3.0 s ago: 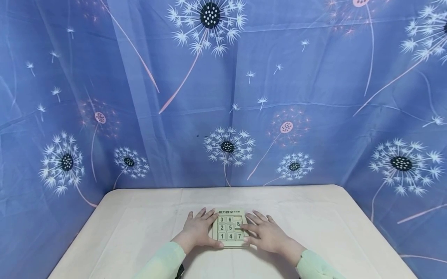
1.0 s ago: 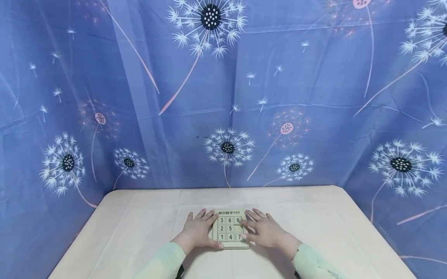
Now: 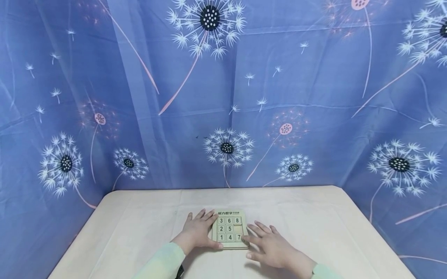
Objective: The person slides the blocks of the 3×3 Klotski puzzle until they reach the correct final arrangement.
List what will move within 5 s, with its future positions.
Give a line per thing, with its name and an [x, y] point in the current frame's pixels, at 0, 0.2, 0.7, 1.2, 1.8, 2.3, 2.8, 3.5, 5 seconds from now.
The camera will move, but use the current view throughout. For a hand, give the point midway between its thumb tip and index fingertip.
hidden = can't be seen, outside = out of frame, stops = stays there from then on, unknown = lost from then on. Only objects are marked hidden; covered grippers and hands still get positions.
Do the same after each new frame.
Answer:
number 7 puzzle tile: [239, 237] [239, 237] [239, 237] [239, 237] [238, 234] [238, 231] stops

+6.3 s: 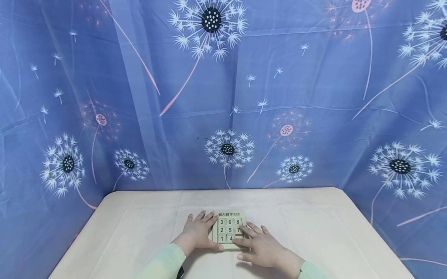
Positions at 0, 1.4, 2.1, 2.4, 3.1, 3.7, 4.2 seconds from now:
right hand: [237, 250] [243, 250] [246, 249] [246, 248] [234, 247] [229, 248] [228, 250]

